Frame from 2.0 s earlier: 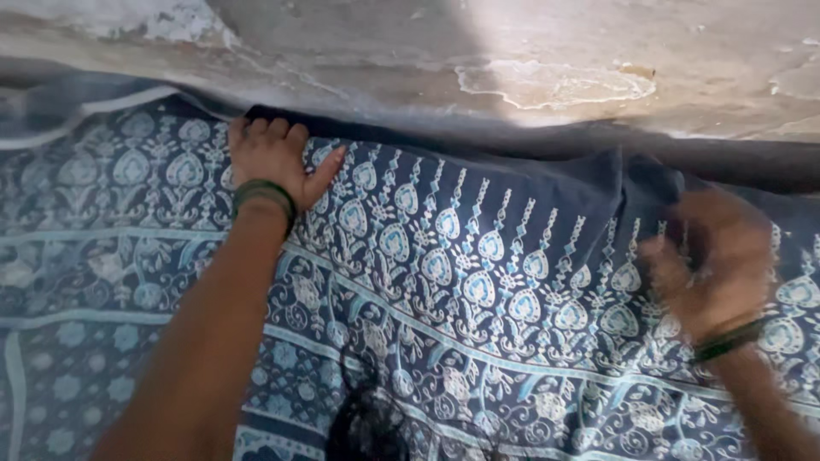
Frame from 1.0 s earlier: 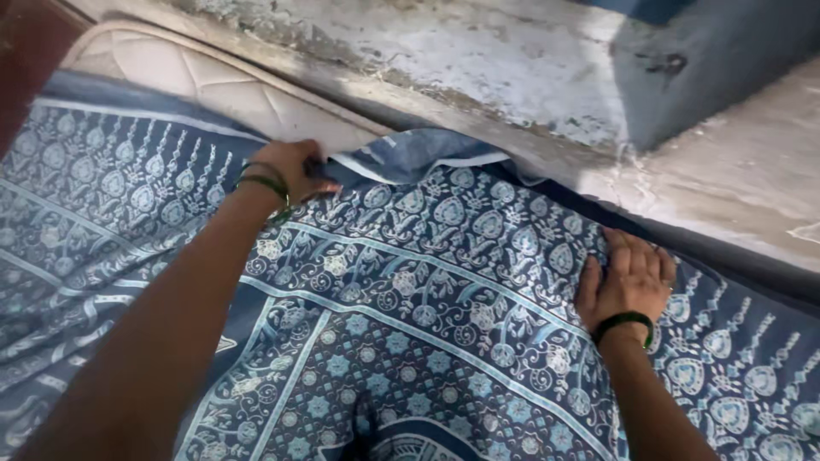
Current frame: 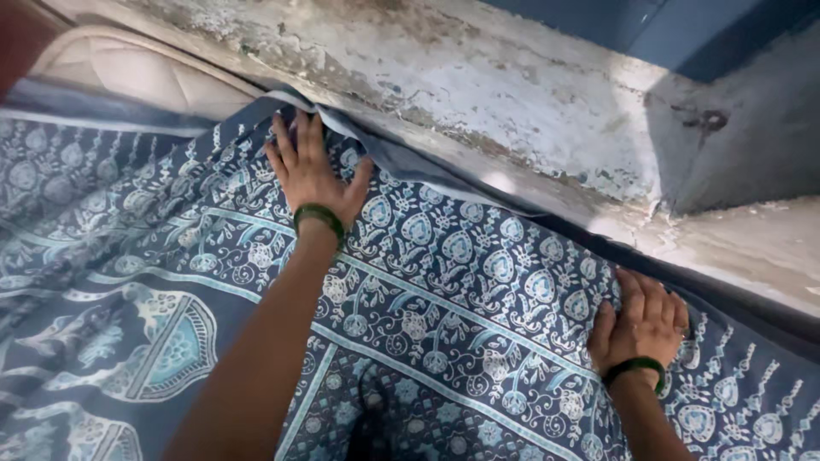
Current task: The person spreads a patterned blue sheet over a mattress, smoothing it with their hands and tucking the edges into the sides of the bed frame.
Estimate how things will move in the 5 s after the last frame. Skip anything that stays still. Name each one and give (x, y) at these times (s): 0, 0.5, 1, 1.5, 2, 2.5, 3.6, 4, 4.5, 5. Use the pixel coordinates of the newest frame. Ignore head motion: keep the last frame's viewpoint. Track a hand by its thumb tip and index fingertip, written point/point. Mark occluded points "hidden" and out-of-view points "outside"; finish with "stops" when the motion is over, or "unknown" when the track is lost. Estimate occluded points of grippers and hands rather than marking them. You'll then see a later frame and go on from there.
blue patterned bedsheet: (372, 307) (372, 313) (365, 321) (278, 350) (180, 318) (159, 317) (102, 325) (106, 311) (19, 265) (64, 233)
left hand: (360, 158)/(312, 113) (394, 168)/(375, 147) (399, 162)/(376, 127) (153, 359)/(97, 322) (179, 339)/(126, 268) (187, 342)/(129, 270) (124, 251)/(44, 203) (169, 172)/(109, 108) (154, 167)/(105, 108) (152, 163)/(107, 111)
right hand: (604, 307)/(620, 270) (607, 307)/(624, 270) (616, 299)/(631, 273) (443, 343)/(450, 312) (244, 258)/(230, 212) (244, 264)/(232, 216) outside/(149, 2) (150, 29)/(181, 35) (55, 83)/(44, 14) (143, 140)/(117, 83)

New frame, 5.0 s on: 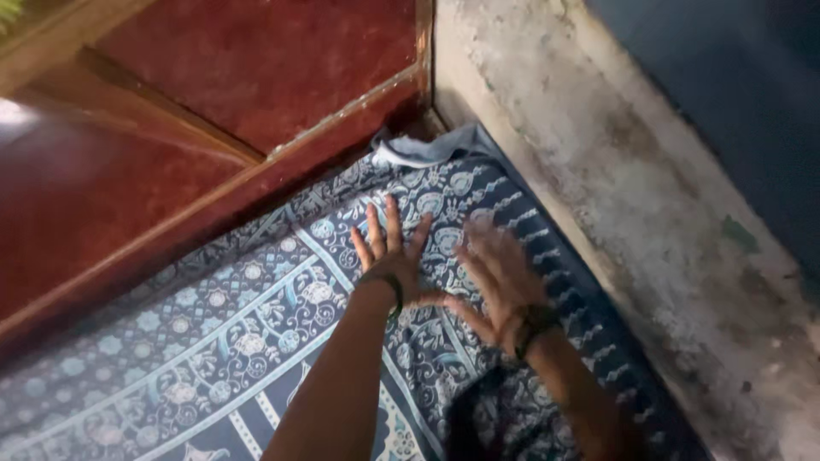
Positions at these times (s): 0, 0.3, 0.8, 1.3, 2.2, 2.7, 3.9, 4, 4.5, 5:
blue patterned bedsheet: (359, 333) (380, 331) (416, 335) (487, 381) (384, 399) (359, 393) outside outside outside outside
left hand: (458, 311)/(429, 214) (452, 309)/(424, 217) (453, 308)/(422, 218) (446, 299)/(417, 209) (306, 445)/(313, 385) (308, 418)/(320, 362) (293, 432)/(298, 379) outside/(252, 427) outside outside
right hand: (462, 287)/(474, 228) (480, 276)/(506, 216) (527, 457)/(583, 430) (523, 450)/(574, 421) (552, 438)/(600, 411) (590, 419)/(606, 407) outside outside outside unknown

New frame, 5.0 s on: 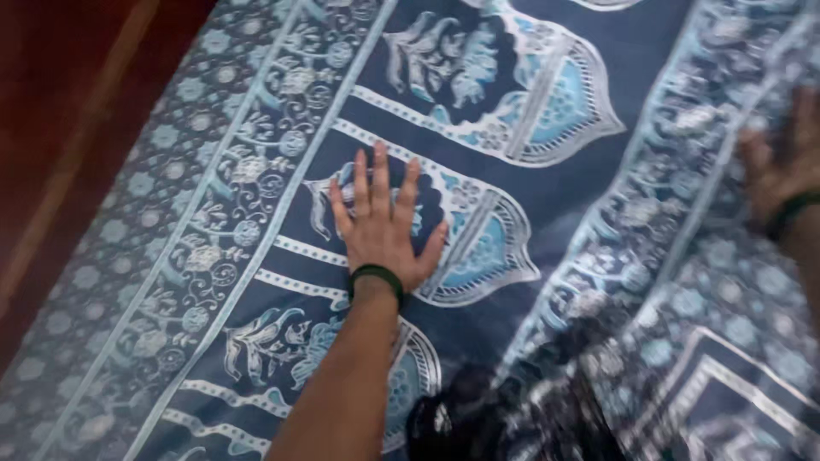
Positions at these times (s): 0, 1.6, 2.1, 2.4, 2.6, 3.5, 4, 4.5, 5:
blue patterned bedsheet: (461, 230) (383, 417) (497, 137) (517, 91) (517, 117) (583, 278) (548, 306) (531, 311) (530, 277)
left hand: (441, 221)/(412, 156) outside (394, 224)/(339, 179) (426, 164)/(375, 119) (428, 161)/(376, 115) (402, 296)/(375, 224) (308, 267)/(299, 258) (297, 262)/(290, 259) (302, 270)/(304, 264)

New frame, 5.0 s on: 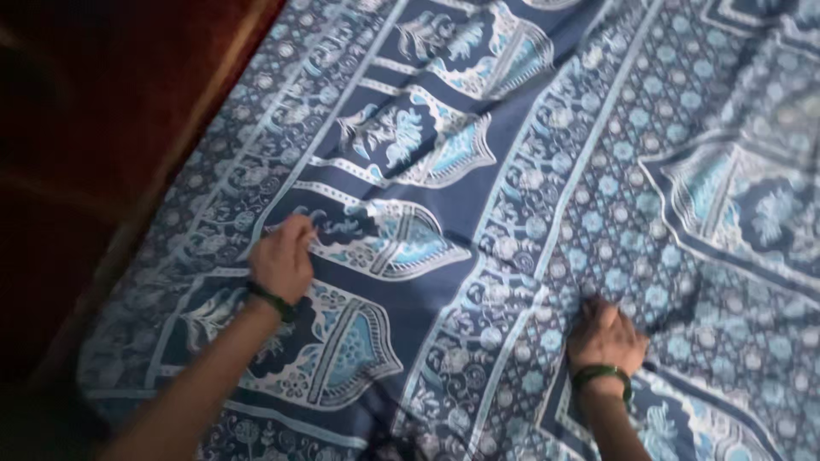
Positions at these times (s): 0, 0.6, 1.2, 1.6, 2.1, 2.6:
blue patterned bedsheet: (493, 237) (510, 185) (516, 184) (478, 162) (456, 153) (440, 135)
left hand: (305, 234)/(307, 229) (211, 222)/(201, 214) (162, 203)/(160, 214) (199, 209)/(196, 215) (199, 208)/(200, 213) (243, 117)/(239, 119)
right hand: (589, 308)/(598, 308) (586, 314)/(594, 320) (571, 296)/(584, 295) (209, 205)/(170, 159) (211, 212)/(221, 211) (269, 129)/(257, 108)

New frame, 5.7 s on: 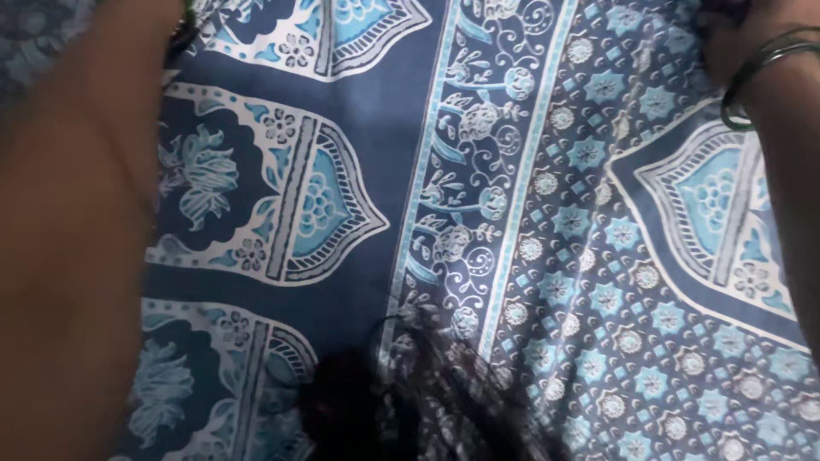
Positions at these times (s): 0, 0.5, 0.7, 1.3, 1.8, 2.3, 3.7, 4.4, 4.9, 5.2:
blue patterned bedsheet: (448, 218) (449, 212) (449, 209) (450, 196) (459, 291) (383, 296) (303, 217) (379, 101) (386, 76) (437, 78)

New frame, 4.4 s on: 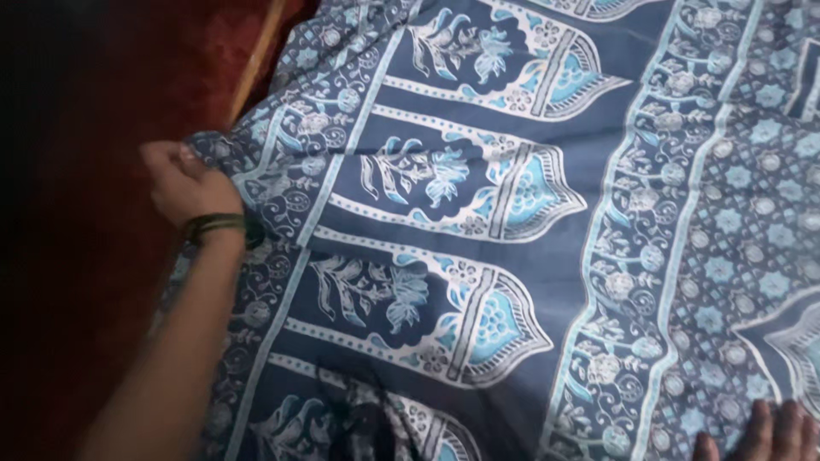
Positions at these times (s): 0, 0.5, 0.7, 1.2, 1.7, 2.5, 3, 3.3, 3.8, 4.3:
blue patterned bedsheet: (512, 230) (535, 224) (559, 218) (525, 222) (537, 225) (599, 347) (665, 439) (616, 447) outside outside
left hand: (183, 152)/(178, 150) (240, 89)/(219, 84) (293, 96)/(261, 88) outside (272, 14)/outside (559, 445)/(586, 389) outside/(582, 400) outside/(586, 405) (612, 451)/(588, 380) outside

